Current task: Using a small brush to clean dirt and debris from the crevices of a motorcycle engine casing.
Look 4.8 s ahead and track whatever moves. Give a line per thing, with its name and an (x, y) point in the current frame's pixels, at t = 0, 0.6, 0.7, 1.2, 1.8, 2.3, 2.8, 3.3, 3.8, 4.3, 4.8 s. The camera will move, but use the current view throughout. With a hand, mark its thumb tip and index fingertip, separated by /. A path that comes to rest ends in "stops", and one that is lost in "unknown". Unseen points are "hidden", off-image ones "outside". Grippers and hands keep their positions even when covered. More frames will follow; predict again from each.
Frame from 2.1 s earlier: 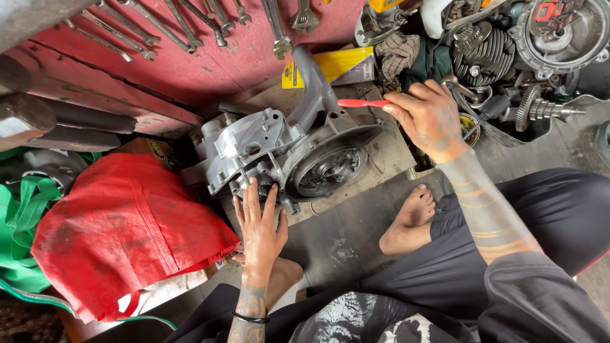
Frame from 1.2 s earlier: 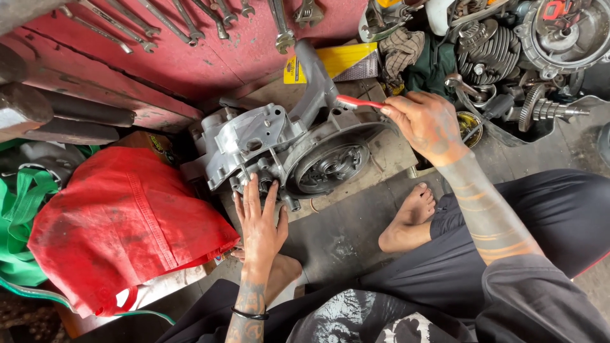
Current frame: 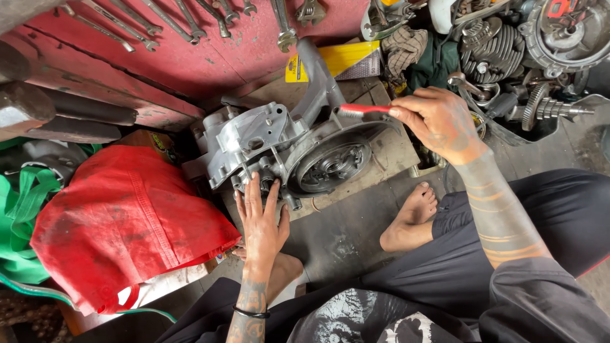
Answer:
red toothbrush: (379, 110) (379, 109) (376, 117) (376, 114) (367, 122) (398, 116) (400, 118) (409, 113) (421, 117) stops
right hand: (395, 105)/(387, 102) (394, 110)/(386, 105) (389, 116)/(381, 109) (392, 113)/(385, 107) (377, 129)/(376, 119) (408, 122)/(411, 111) (420, 115)/(418, 114) (428, 114)/(424, 114) (437, 118)/(439, 112) (438, 118)/(440, 108) (440, 117)/(443, 107)

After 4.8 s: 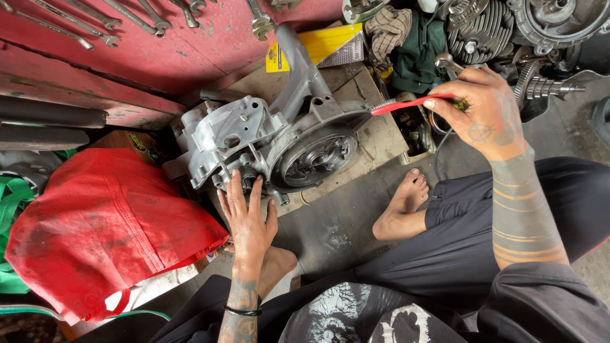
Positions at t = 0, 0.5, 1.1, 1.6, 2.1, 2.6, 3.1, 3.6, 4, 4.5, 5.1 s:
red toothbrush: (411, 103) (411, 105) (410, 107) (415, 103) (405, 99) (410, 106) (396, 108) (401, 117) (409, 135) (389, 144) (394, 135)
right hand: (429, 104)/(432, 93) (428, 106)/(433, 96) (427, 108)/(431, 99) (430, 106)/(434, 96) (428, 100)/(432, 115) (432, 108)/(431, 111) (418, 110)/(420, 129) (424, 124)/(425, 139) (422, 126)/(431, 147) (405, 140)/(422, 158) (412, 136)/(414, 146)

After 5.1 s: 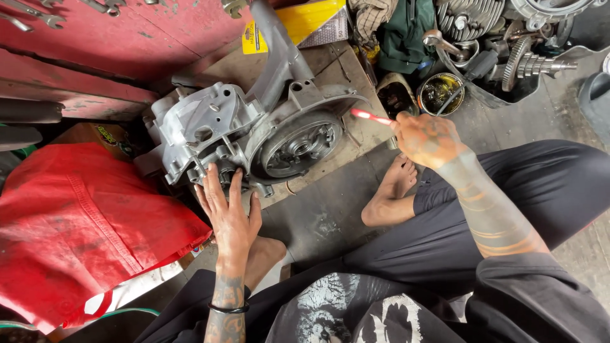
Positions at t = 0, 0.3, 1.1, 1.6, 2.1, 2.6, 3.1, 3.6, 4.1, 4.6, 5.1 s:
red toothbrush: (380, 119) (369, 118) (371, 125) (372, 120) (358, 129) (339, 149) (343, 149) (344, 159) (332, 165) (336, 152) (341, 135)
right hand: (399, 120)/(402, 130) (382, 125)/(393, 127) (388, 129)/(390, 126) (385, 122)/(386, 136) (364, 140)/(368, 158) (340, 161)/(340, 175) (342, 157)/(342, 174) (340, 164)/(341, 181) (335, 173)/(335, 188) (342, 158)/(340, 171) (345, 145)/(345, 162)

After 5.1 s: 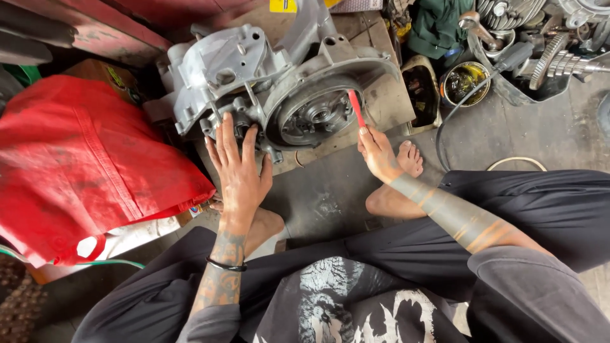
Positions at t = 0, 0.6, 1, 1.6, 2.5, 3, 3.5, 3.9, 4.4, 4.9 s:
red toothbrush: (359, 116) (362, 117) (361, 118) (353, 133) (327, 166) (334, 157) (356, 141) (350, 147) (328, 152) (350, 136)
right hand: (362, 127)/(360, 145) (365, 129)/(361, 146) (364, 129)/(362, 148) (360, 143)/(360, 160) (336, 166)/(335, 186) (338, 170)/(335, 181) (350, 156)/(343, 162) (347, 161)/(340, 169) (341, 156)/(348, 167) (368, 135)/(367, 139)

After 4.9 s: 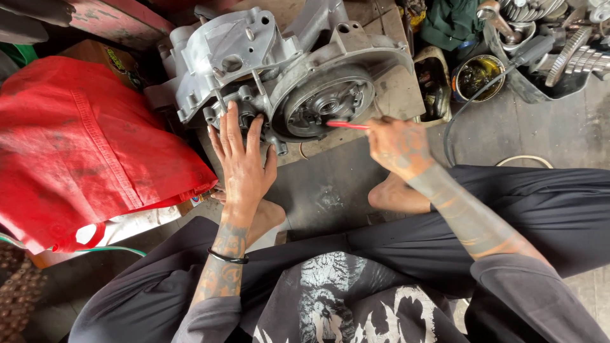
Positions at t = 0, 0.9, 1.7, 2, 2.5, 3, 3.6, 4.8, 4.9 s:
red toothbrush: (356, 127) (353, 125) (324, 133) (345, 132) (336, 135) (338, 136) (331, 131) (335, 135) (338, 134)
right hand: (376, 127)/(374, 131) (374, 123)/(373, 134) (342, 137)/(342, 144) (361, 126)/(366, 137) (348, 141)/(350, 147) (352, 138)/(357, 149) (344, 138)/(349, 147) (347, 139)/(354, 152) (349, 135)/(357, 149)

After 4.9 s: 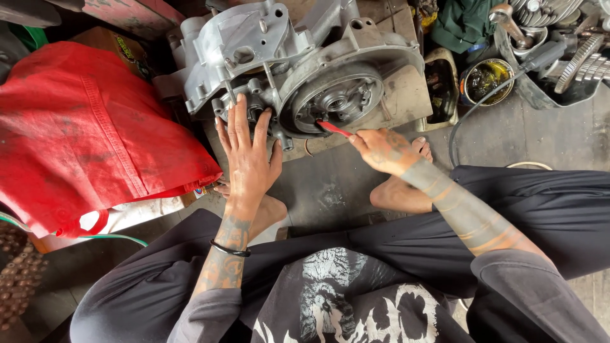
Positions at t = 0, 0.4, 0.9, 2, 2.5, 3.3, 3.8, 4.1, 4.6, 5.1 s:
red toothbrush: (344, 133) (340, 120) (350, 104) (340, 110) (342, 108) (341, 115) (332, 130) (332, 120) (320, 126) (331, 139)
right hand: (355, 135)/(363, 149) (356, 126)/(362, 129) (370, 105)/(371, 104) (354, 113)/(354, 127) (356, 113)/(356, 125) (351, 124)/(352, 130) (342, 134)/(342, 146) (339, 128)/(337, 144) (326, 137)/(327, 153) (341, 144)/(347, 160)

